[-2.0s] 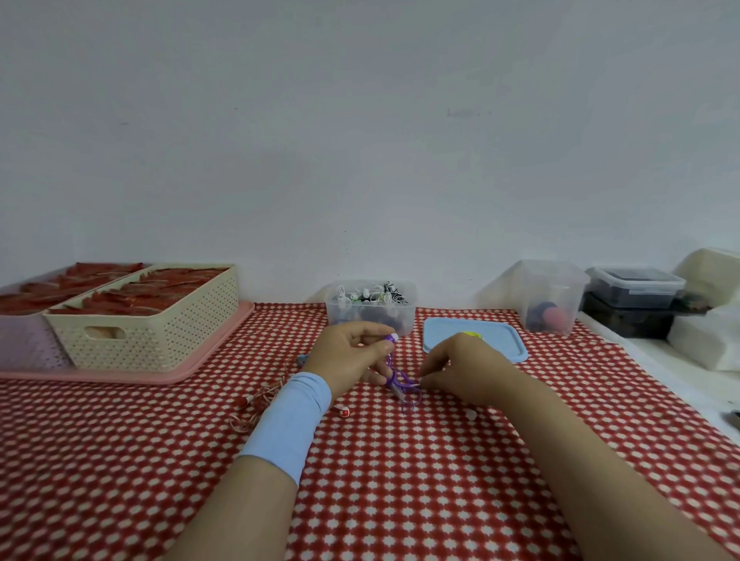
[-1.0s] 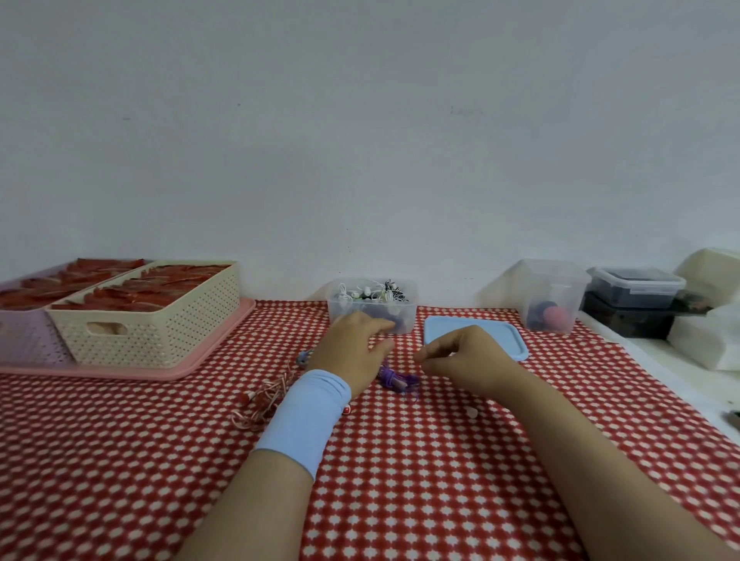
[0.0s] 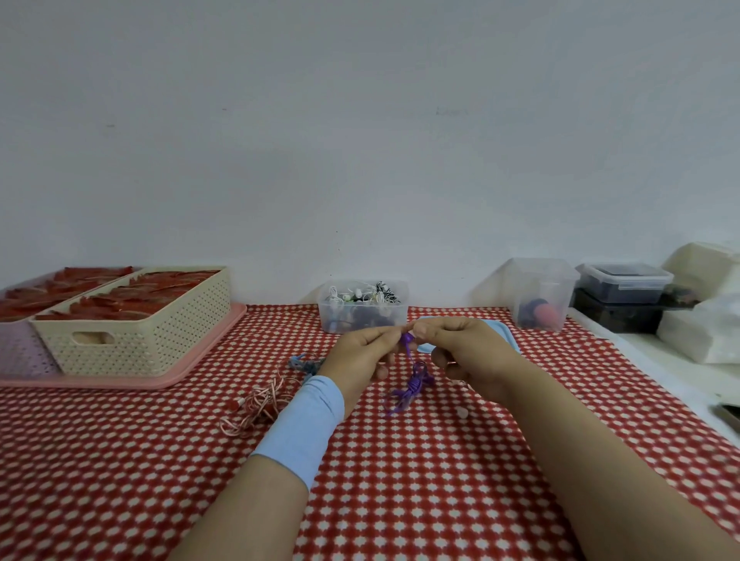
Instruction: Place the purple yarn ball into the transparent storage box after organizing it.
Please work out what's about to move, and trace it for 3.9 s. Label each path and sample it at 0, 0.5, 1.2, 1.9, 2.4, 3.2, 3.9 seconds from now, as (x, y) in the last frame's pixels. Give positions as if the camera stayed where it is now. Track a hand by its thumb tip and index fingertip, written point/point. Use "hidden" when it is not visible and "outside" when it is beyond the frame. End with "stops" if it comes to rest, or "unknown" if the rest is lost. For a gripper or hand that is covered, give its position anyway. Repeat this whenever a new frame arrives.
left hand: (399, 333)/(413, 329) (400, 337)/(411, 331) (404, 344)/(413, 337) (401, 343)/(407, 341) (402, 350)/(414, 347) (401, 353)/(406, 349) (403, 348)/(406, 349)
right hand: (414, 328)/(404, 331) (413, 331)/(402, 335) (412, 342)/(405, 345) (413, 344)/(407, 342) (416, 343)/(405, 349) (408, 352)/(406, 358) (414, 354)/(409, 346)

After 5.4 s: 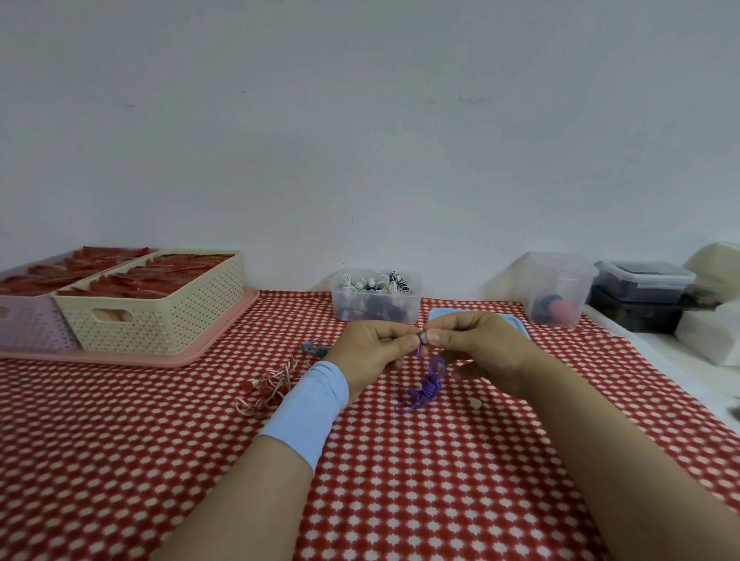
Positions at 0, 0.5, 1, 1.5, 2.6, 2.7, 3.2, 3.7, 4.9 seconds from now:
purple yarn-like cord bundle (earphones): (428, 386) (428, 378) (428, 377) (432, 383) (425, 376) (420, 374) (414, 375) (412, 375) (401, 270)
left hand: (416, 339)/(421, 332) (419, 340)/(420, 327) (420, 338)/(421, 324) (418, 336)/(424, 326) (414, 338)/(412, 327) (411, 336)/(412, 320) (401, 344)/(402, 329) (403, 357)/(404, 344) (392, 251)/(396, 245)
right hand: (423, 338)/(419, 337) (427, 336)/(422, 330) (428, 331)/(422, 331) (433, 335)/(421, 339) (430, 338)/(422, 338) (430, 352)/(419, 345) (426, 371)/(429, 362) (426, 384)/(433, 383) (405, 268)/(402, 259)

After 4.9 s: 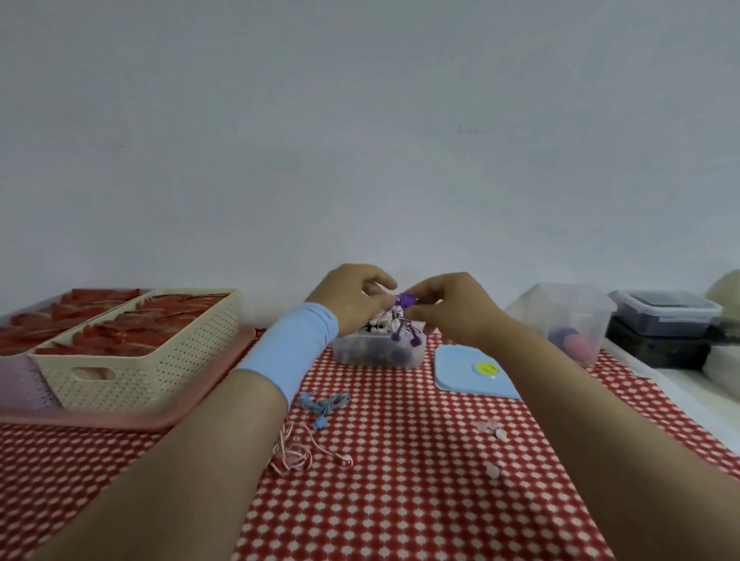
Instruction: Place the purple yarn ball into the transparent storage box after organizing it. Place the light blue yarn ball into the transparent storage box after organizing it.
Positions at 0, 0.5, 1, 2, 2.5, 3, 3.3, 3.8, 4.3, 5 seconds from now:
purple yarn-like cord bundle (earphones): (405, 315) (367, 321) (372, 330) stops
light blue yarn-like cord bundle (earphones): (324, 406) (324, 406) (324, 406) (406, 386) (411, 412) (439, 422) (440, 414) (427, 426) (420, 429) (427, 439)
left hand: (394, 297)/(398, 289) (356, 314)/(360, 315) (349, 313)/(357, 313) (400, 372)/(412, 357) (386, 389)/(393, 388) (442, 410)/(444, 403) (443, 412)/(442, 403) (435, 391)/(444, 379) (431, 377)/(440, 372) (434, 384)/(445, 377)
right hand: (409, 313)/(405, 303) (369, 322)/(373, 319) (369, 309)/(359, 310) (423, 384)/(419, 387) (467, 400)/(458, 401) (465, 422)/(457, 421) (490, 400)/(485, 406) (475, 403)/(474, 407) (448, 378)/(435, 383) (444, 383)/(431, 385)

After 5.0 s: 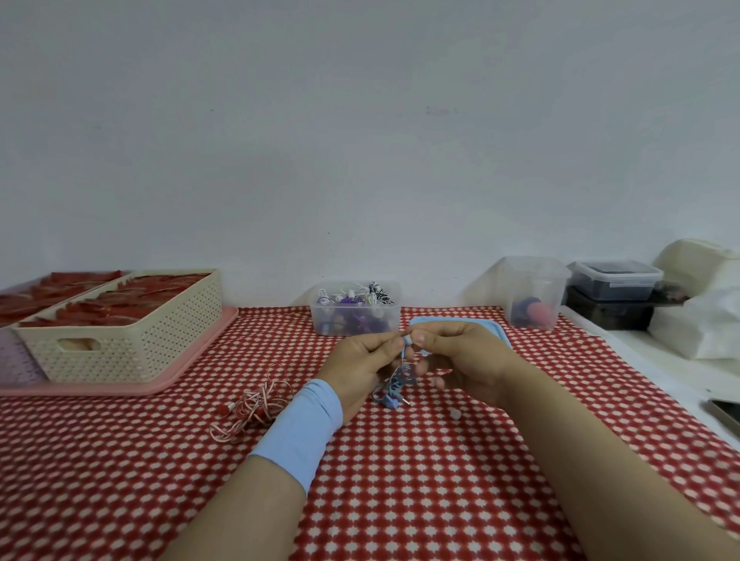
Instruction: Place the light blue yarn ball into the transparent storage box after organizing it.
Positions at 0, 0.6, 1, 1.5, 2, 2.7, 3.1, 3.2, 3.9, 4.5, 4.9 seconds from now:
left hand: (403, 339)/(414, 335) (405, 344)/(415, 341) (403, 345)/(410, 341) (403, 349)/(413, 347) (403, 345)/(408, 343) (403, 351)/(405, 340) (399, 345)/(402, 336) (402, 348)/(405, 339) (405, 357)/(411, 348) (402, 344)/(406, 338) (399, 343)/(403, 337)
right hand: (411, 338)/(400, 340) (413, 343)/(405, 344) (415, 342)/(406, 347) (413, 348)/(409, 353) (413, 341)/(407, 347) (413, 348)/(410, 344) (419, 343)/(405, 344) (420, 347)/(406, 347) (412, 361)/(407, 363) (410, 346)/(407, 343) (413, 344)/(407, 341)

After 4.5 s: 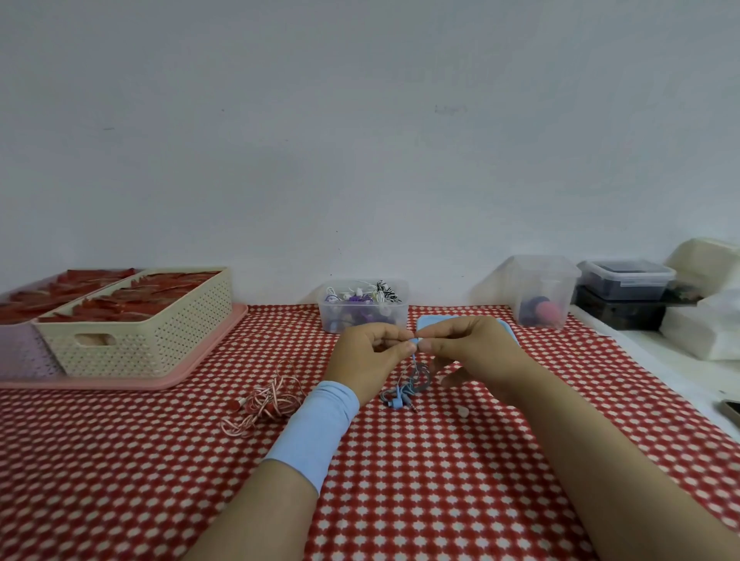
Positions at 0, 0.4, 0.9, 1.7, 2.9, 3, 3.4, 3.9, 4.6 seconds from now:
left hand: (410, 342)/(414, 335) (407, 341)/(411, 335) (410, 349)/(414, 343) (407, 353)/(414, 352) (416, 348)/(418, 341) (417, 349)/(417, 342) (412, 350)/(413, 343) (404, 343)/(406, 340) (411, 341)/(420, 334)
right hand: (418, 344)/(415, 341) (421, 342)/(415, 339) (424, 348)/(413, 348) (419, 351)/(410, 350) (422, 346)/(415, 343) (423, 346)/(417, 342) (424, 348)/(421, 348) (441, 377)/(434, 372) (423, 333)/(414, 335)

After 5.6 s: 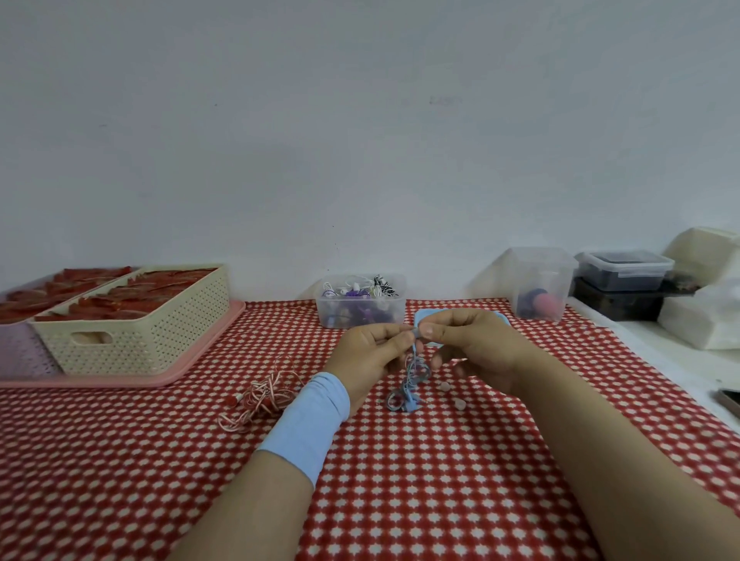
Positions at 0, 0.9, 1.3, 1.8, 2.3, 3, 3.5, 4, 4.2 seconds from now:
left hand: (411, 337)/(421, 335) (411, 345)/(421, 339) (408, 332)/(419, 331) (407, 344)/(410, 340) (409, 346)/(409, 335) (411, 343)/(414, 334) (411, 342)/(412, 334) (398, 348)/(401, 325) (398, 360)/(398, 339)
right hand: (419, 332)/(416, 335) (423, 340)/(413, 346) (419, 328)/(415, 325) (413, 344)/(408, 339) (414, 345)/(411, 340) (421, 342)/(410, 344) (418, 341)/(410, 342) (456, 361)/(449, 358) (447, 371)/(446, 369)

